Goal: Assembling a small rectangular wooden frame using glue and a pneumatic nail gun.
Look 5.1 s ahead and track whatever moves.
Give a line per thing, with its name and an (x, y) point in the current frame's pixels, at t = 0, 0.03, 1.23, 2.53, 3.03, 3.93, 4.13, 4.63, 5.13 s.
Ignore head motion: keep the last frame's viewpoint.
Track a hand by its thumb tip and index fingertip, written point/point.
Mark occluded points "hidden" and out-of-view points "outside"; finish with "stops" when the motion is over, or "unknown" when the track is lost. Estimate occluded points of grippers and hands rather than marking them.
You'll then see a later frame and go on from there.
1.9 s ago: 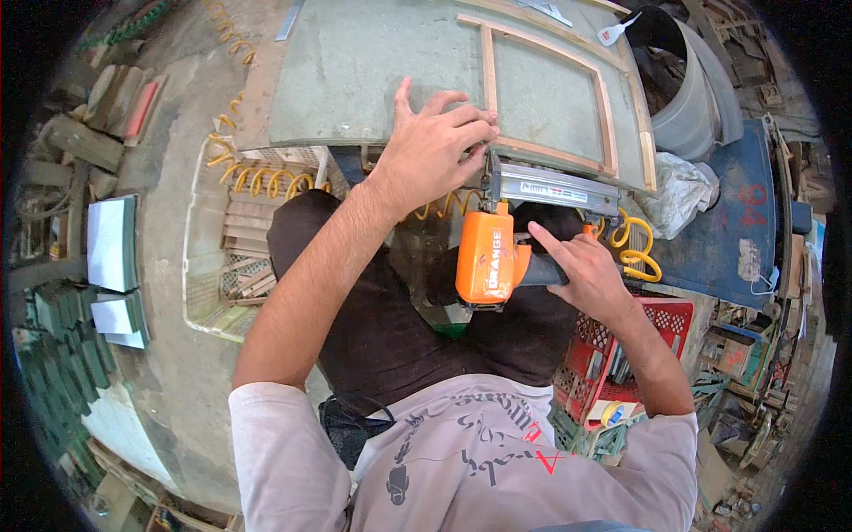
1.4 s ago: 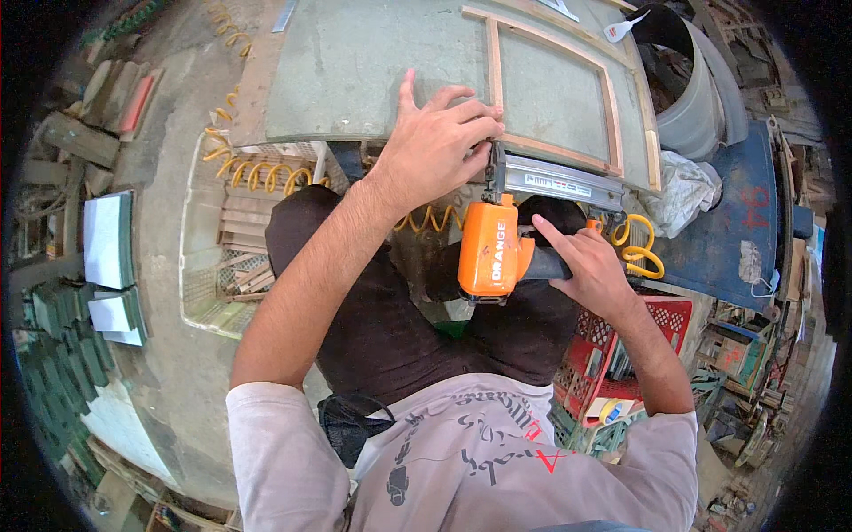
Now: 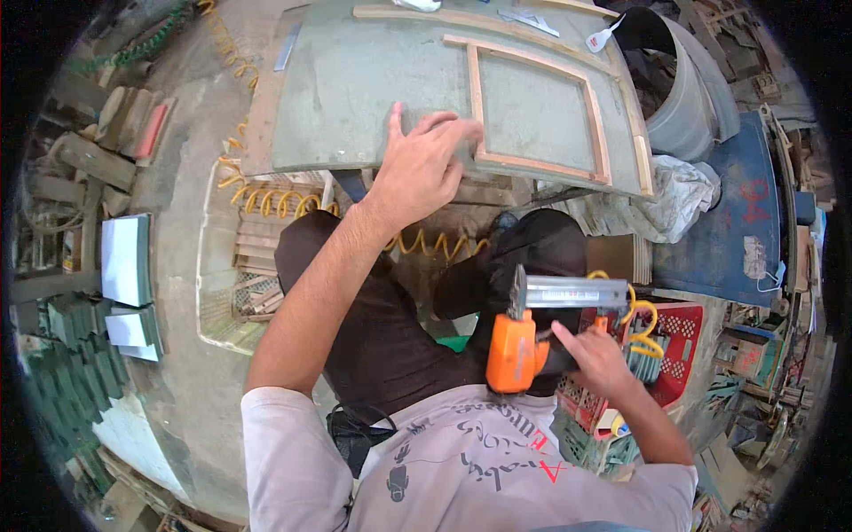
rectangular wooden frame: (537, 112) (537, 112) (537, 112) (537, 112) (537, 112) (524, 114) (525, 113) (552, 94) (539, 35)
small white glue bottle: (599, 40) (599, 40) (600, 40) (669, 180) (674, 179) (670, 182) (670, 177) (656, 159) (652, 159)
left hand: (444, 158)/(475, 138) (443, 157)/(474, 135) (457, 107)/(454, 90) (453, 106)/(453, 88) (560, 188)/(580, 172) (564, 193)/(582, 178) (566, 189)/(583, 176) (590, 156)/(612, 136) (574, 52)/(574, 18)
right hand: (573, 371)/(556, 323) (573, 379)/(557, 332) (584, 46)/(604, 42) (653, 192)/(652, 179) (656, 194)/(657, 180) (652, 196)/(652, 182) (651, 191)/(651, 177) (632, 171)/(632, 161) (628, 170)/(630, 161)

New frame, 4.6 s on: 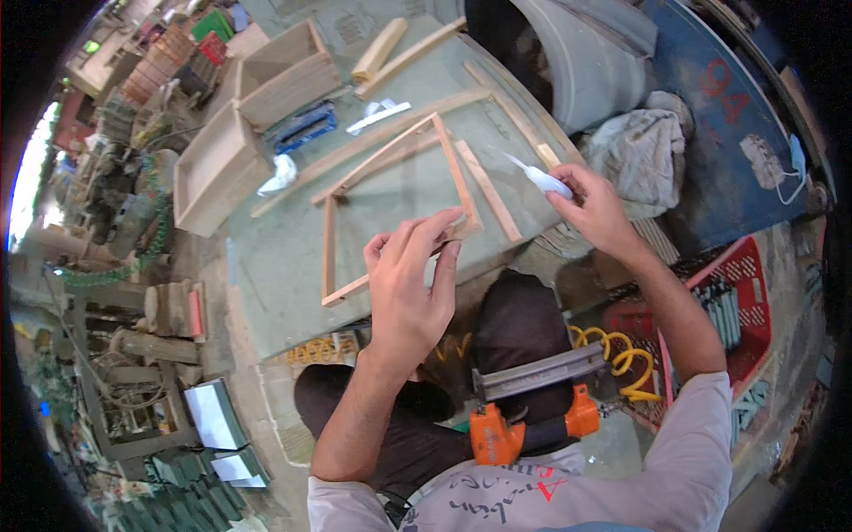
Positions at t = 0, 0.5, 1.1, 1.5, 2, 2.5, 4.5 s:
rectangular wooden frame: (397, 210) (332, 184) (373, 217) (314, 219) (287, 233) (289, 236) (407, 237)
small white glue bottle: (546, 182) (548, 182) (558, 181) (536, 194) (531, 193) (535, 186) (549, 229)
left hand: (451, 252)/(457, 218) (315, 228)/(301, 189) (424, 281)/(417, 250) (272, 289)/(247, 279) (225, 295)/(216, 283) (246, 298)/(225, 289) (484, 285)/(483, 272)
right hand: (553, 196)/(551, 182) (553, 194)/(552, 180) (563, 197)/(561, 180) (539, 206)/(539, 194) (532, 207)/(531, 196) (539, 200)/(537, 190) (568, 229)/(555, 213)

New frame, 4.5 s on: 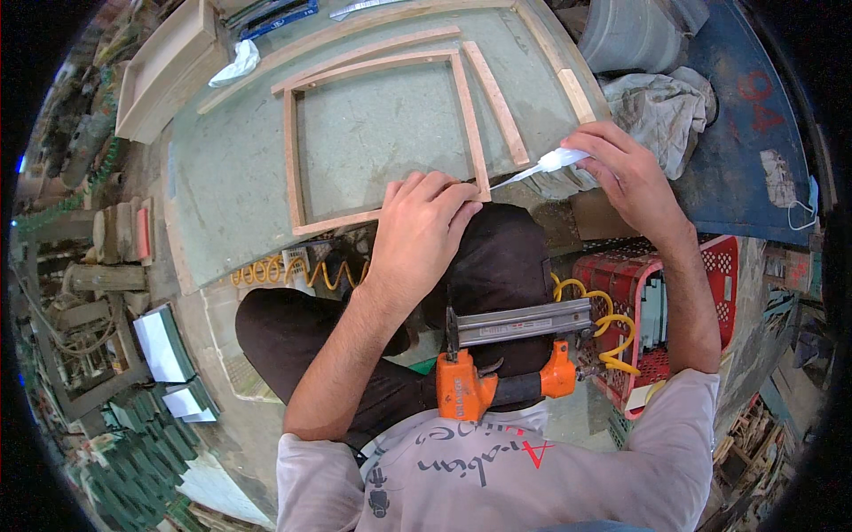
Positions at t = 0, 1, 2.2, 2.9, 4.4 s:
small white glue bottle: (559, 160) (558, 156) (583, 128) (612, 129) outside
left hand: (470, 209)/(471, 194) (471, 208)/(470, 193) (458, 182)/(480, 169) (473, 191)/(480, 185) (269, 116)/(283, 127)
right hand: (581, 165)/(571, 144) (580, 162)/(570, 141) (594, 145)/(592, 121) (619, 145)/(618, 123) outside

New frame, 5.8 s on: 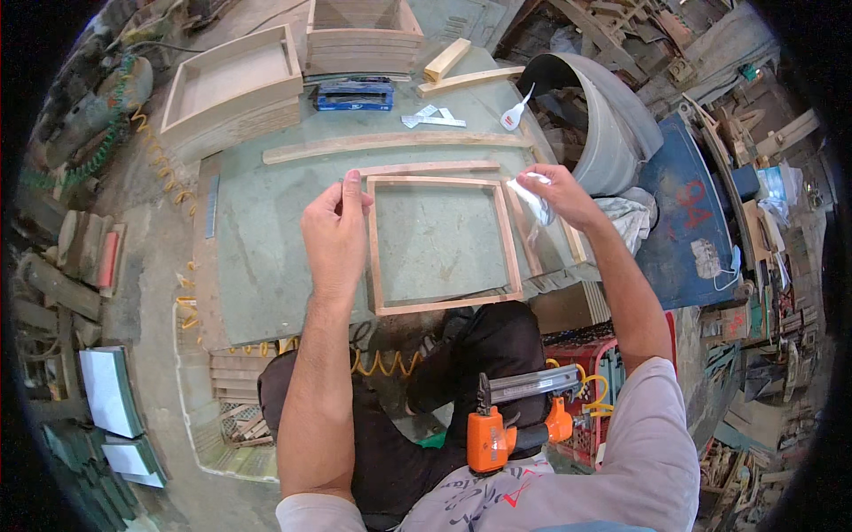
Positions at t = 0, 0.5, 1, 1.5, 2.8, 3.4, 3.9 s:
white wiping cloth: (531, 198) (522, 196) (521, 195) (530, 191) (424, 288) (420, 288) (433, 317)
left hand: (355, 173)/(364, 204) (347, 173)/(358, 204) (344, 172)/(355, 204) (338, 171)/(344, 209) (375, 217)/(366, 217) unknown
right hand: (518, 178)/(516, 188) (507, 178)/(510, 190) (507, 180)/(510, 189) (512, 173)/(512, 181) (393, 286)/(401, 285) (387, 286)/(397, 283) (417, 321)/(387, 295)

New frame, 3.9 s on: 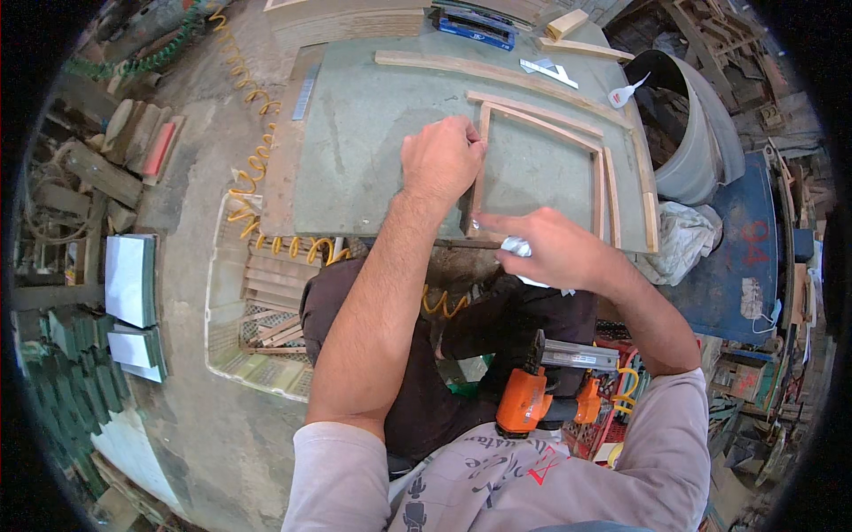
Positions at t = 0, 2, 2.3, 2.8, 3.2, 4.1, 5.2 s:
rectangular wooden frame: (538, 184) (541, 188) (541, 188) (595, 194) (635, 322) (578, 458) (587, 462)
white wiping cloth: (522, 255) (619, 185) (642, 152) (628, 155) stops
left hand: (481, 148)/(467, 144) (501, 186)/(497, 156) (527, 228)/(523, 210) (566, 232)/(571, 215) (549, 353)/(569, 316) (478, 476)/(504, 441) (447, 485)/(486, 427)
right hand: (504, 256)/(478, 221) (621, 146)/(600, 137) (653, 148)/(662, 134) (659, 206)/(686, 174) (682, 307)/(693, 253) (684, 415)/(685, 380) (687, 431)/(661, 437)

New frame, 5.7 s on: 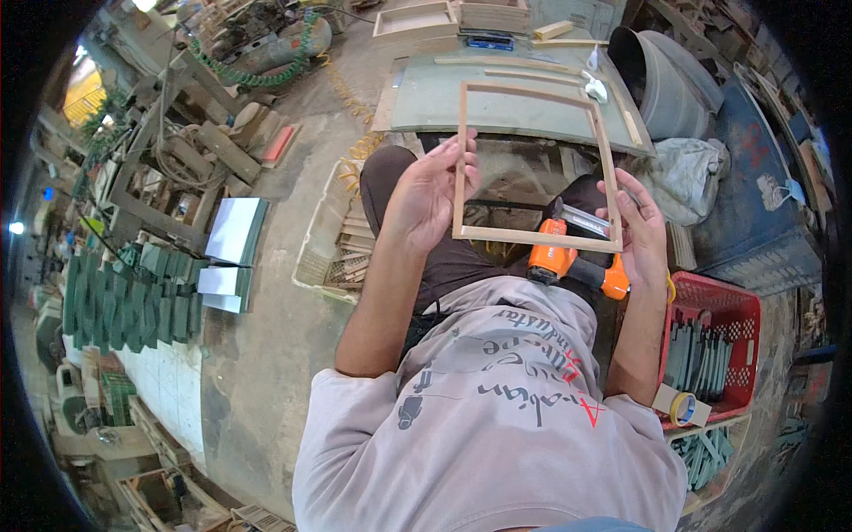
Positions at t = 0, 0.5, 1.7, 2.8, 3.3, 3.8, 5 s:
rectangular wooden frame: (537, 165) (533, 181) (544, 159) (509, 21) outside outside (502, 2)
left hand: (449, 146)/(472, 131) (453, 155)/(470, 151) (475, 160)/(482, 150) (462, 31)/(472, 29) (479, 48)/(476, 51) (484, 59)/(482, 61) (494, 59)/(492, 61)
right hand: (620, 190)/(612, 172) (616, 180)/(597, 173) (609, 168)/(604, 168) (536, 65)/(531, 71) (518, 16)/(514, 20) (508, 3)/(506, 6) (510, 7)/(512, 17)

